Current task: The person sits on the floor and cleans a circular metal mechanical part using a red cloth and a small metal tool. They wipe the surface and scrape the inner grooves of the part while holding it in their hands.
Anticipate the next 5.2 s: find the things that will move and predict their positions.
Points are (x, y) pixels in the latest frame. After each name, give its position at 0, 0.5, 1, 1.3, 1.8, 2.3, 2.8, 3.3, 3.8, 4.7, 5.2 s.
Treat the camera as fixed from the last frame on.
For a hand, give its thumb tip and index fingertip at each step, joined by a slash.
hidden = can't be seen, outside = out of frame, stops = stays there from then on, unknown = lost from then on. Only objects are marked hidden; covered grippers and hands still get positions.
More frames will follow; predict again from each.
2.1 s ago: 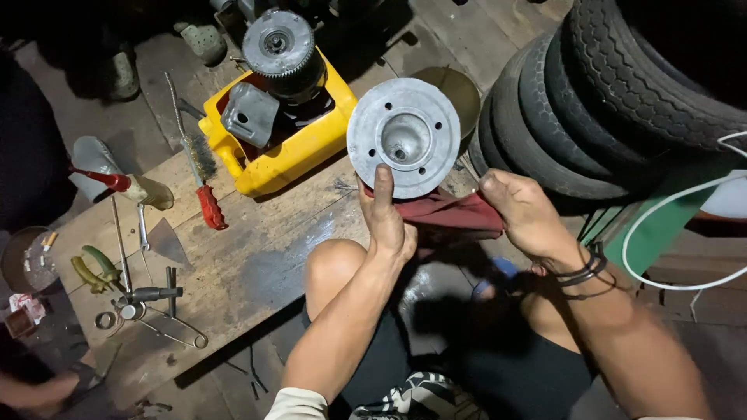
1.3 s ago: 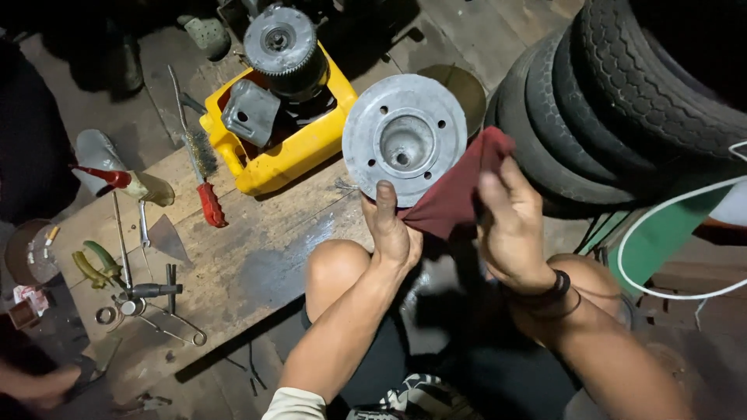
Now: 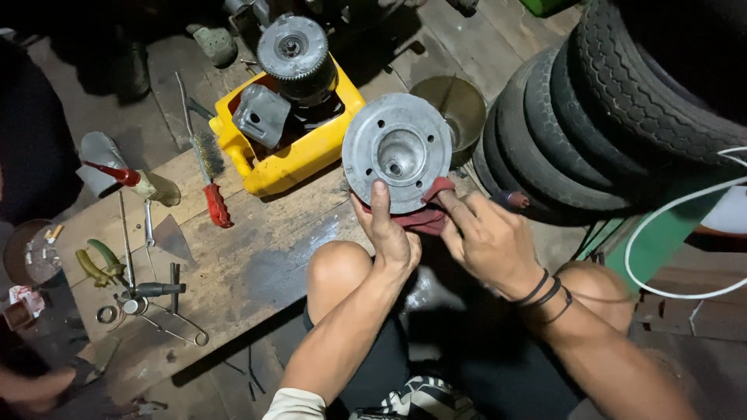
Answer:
round finned metal cylinder head: (397, 152) (404, 152) (428, 163) (429, 163) (443, 165) (434, 155) (450, 162) (451, 165) (434, 157) (425, 162) (449, 177)
red cloth: (425, 213) (426, 216) (429, 225) (425, 230) (448, 224) (432, 216) (452, 231) (437, 226) (445, 233) (446, 240) (453, 254)
left hand: (384, 163)/(351, 167) (392, 185)/(357, 184) (422, 204)/(382, 168) (422, 198)/(383, 165) (429, 194)/(403, 170) (438, 189)/(400, 166) (417, 191)/(402, 176) (434, 184)/(416, 168) (393, 167)/(411, 154) (384, 175)/(400, 159) (407, 187)/(409, 161)
right hand: (446, 214)/(438, 198) (449, 216)/(438, 204) (461, 209)/(443, 185) (452, 209)/(444, 202) (474, 204)/(452, 191) (455, 203)/(451, 198) (478, 202)/(466, 175) (454, 204)/(437, 188) (473, 231)/(460, 231) (513, 187)/(524, 213) (519, 172)/(522, 163)

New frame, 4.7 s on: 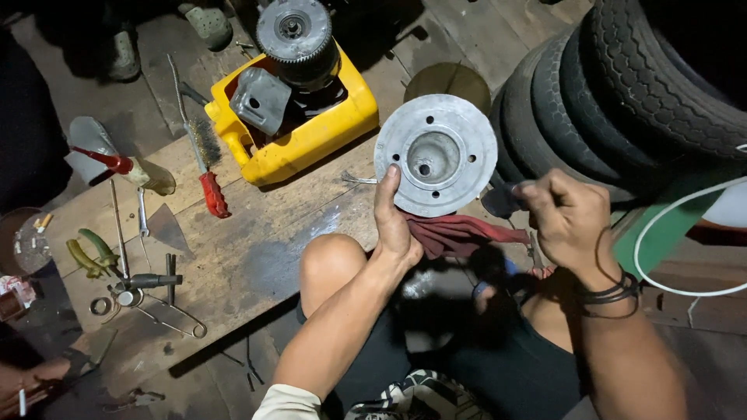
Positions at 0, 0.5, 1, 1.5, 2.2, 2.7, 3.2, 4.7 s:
round finned metal cylinder head: (435, 155) (460, 172) (469, 182) (466, 185) (466, 184) (467, 184) (467, 184) (450, 157)
red cloth: (455, 236) (463, 250) (467, 260) (463, 260) (463, 260) (463, 261) (463, 261) (457, 248)
left hand: (393, 168)/(409, 151) (418, 181)/(418, 154) (425, 188)/(425, 158) (386, 186)/(430, 163) (390, 181)/(422, 164) (390, 180)/(426, 165) (391, 180)/(425, 163) (370, 175)/(404, 156)
right hand: (526, 182)/(536, 209) (533, 168)/(536, 158) (540, 169)/(540, 157) (543, 176)/(539, 162) (537, 183)/(536, 161) (531, 186)/(535, 161) (530, 189)/(536, 162) (511, 172)/(511, 133)

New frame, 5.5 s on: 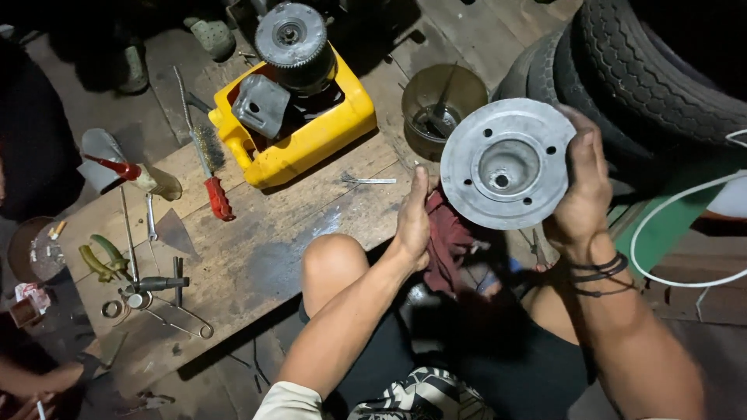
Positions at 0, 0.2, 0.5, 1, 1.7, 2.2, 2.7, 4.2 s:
round finned metal cylinder head: (508, 163) (523, 176) (496, 223) (513, 223) (411, 153) (411, 152) (419, 154) (449, 168)
red cloth: (445, 240) (436, 231) (432, 211) (450, 255) (431, 238) (428, 234) (426, 234) (433, 230)
left hand: (421, 161)/(458, 170) (402, 163)/(438, 171) (415, 168)/(454, 168) (456, 216)/(480, 188) (343, 169)/(386, 138) (338, 163)/(374, 140) (344, 168)/(374, 144) (415, 187)/(402, 174)
right hand: (585, 132)/(557, 103) (600, 134)/(565, 113) (519, 177)/(495, 151) (528, 144)/(486, 124) (494, 226)/(498, 205) (454, 255)/(468, 236) (463, 248)/(480, 241) (448, 219)/(439, 203)

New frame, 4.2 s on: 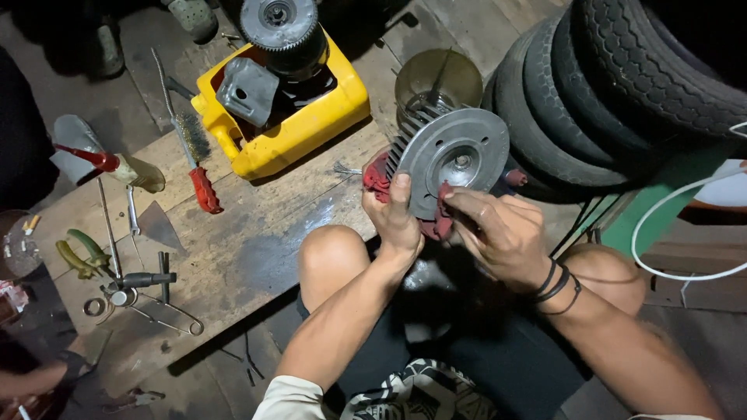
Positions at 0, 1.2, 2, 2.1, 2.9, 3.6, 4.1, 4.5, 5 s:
left hand: (416, 179)/(402, 165) (407, 165)/(400, 166) (406, 176)/(388, 155) (410, 174)/(390, 154) (409, 172)/(390, 154) (417, 177)/(391, 155) (425, 175)/(398, 156) (424, 174)/(398, 156) (393, 163)/(397, 156)
right hand: (451, 214)/(443, 197) (470, 207)/(449, 180) (485, 182)/(478, 178) (480, 184)/(473, 181) (459, 192)/(459, 180) (460, 196)/(462, 192) (453, 194)/(453, 186) (453, 197)/(457, 191) (508, 201)/(519, 200)

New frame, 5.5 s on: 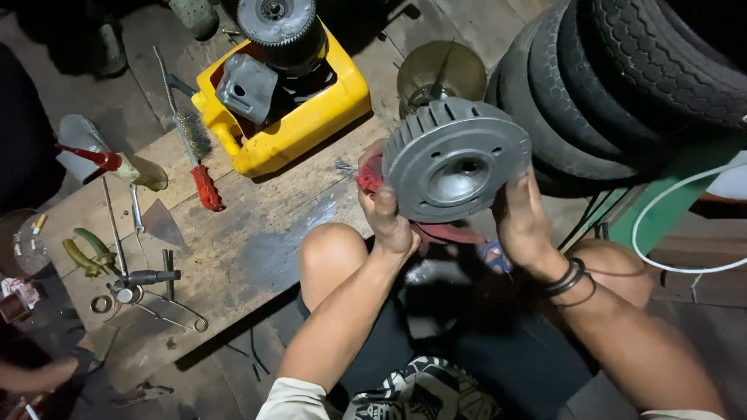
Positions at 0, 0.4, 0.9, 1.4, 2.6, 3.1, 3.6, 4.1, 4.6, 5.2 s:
round finned metal cylinder head: (456, 161) (464, 152) (486, 177) (486, 181) (279, 178) (302, 164) (350, 148) (359, 147) (366, 141) (360, 140)
red cloth: (441, 232) (428, 227) (401, 184) (420, 237) (324, 265) (329, 255) (357, 242) (365, 242) (372, 238) (370, 236)
small frayed metal wire tool: (347, 167) (347, 167) (347, 167) (347, 167) hidden (405, 153) (461, 184) (458, 180) (453, 168) (435, 182)
left hand: (395, 185)/(390, 148) (361, 157)/(392, 127) (348, 176)/(368, 159) (460, 236)/(443, 136) (238, 222)/(243, 185) (263, 193)/(273, 161) (312, 176)/(317, 151) (320, 165)/(330, 152) (325, 156)/(338, 142) (320, 154)/(335, 136)
right hand: (526, 177)/(510, 142) (554, 133)/(503, 122) (584, 138)/(523, 131) (575, 117)/(523, 119) (364, 174)/(365, 163) (418, 148)/(421, 144) (468, 177)/(486, 177) (465, 179)/(471, 172) (455, 169)/(457, 167) (437, 182)/(435, 179)

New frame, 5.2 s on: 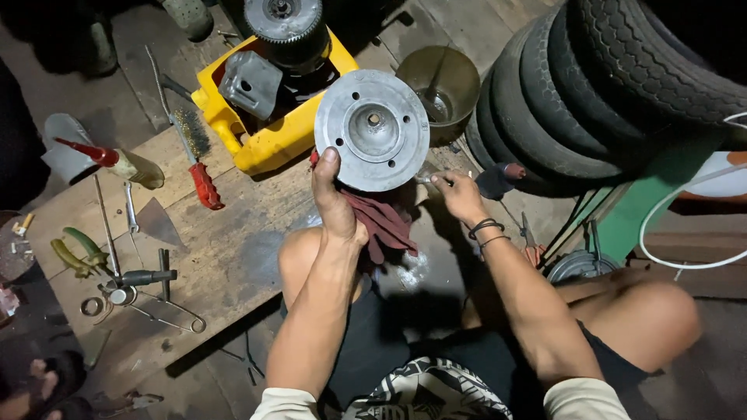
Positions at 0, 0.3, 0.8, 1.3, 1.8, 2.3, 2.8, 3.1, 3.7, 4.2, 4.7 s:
small frayed metal wire tool: (433, 178) (435, 182) (437, 175) (449, 192) (434, 188) (439, 193) (430, 180) (431, 186) (441, 185) (425, 185) (430, 198)
right hand: (434, 180)/(432, 177) (439, 186)/(439, 181) (439, 181)/(441, 181) (450, 198)/(454, 198) (440, 194)/(443, 194) (444, 202)/(447, 193) (434, 183)/(431, 179) (437, 192)/(434, 188) (444, 188)/(449, 188) (433, 195)/(436, 193) (431, 202)/(443, 201)

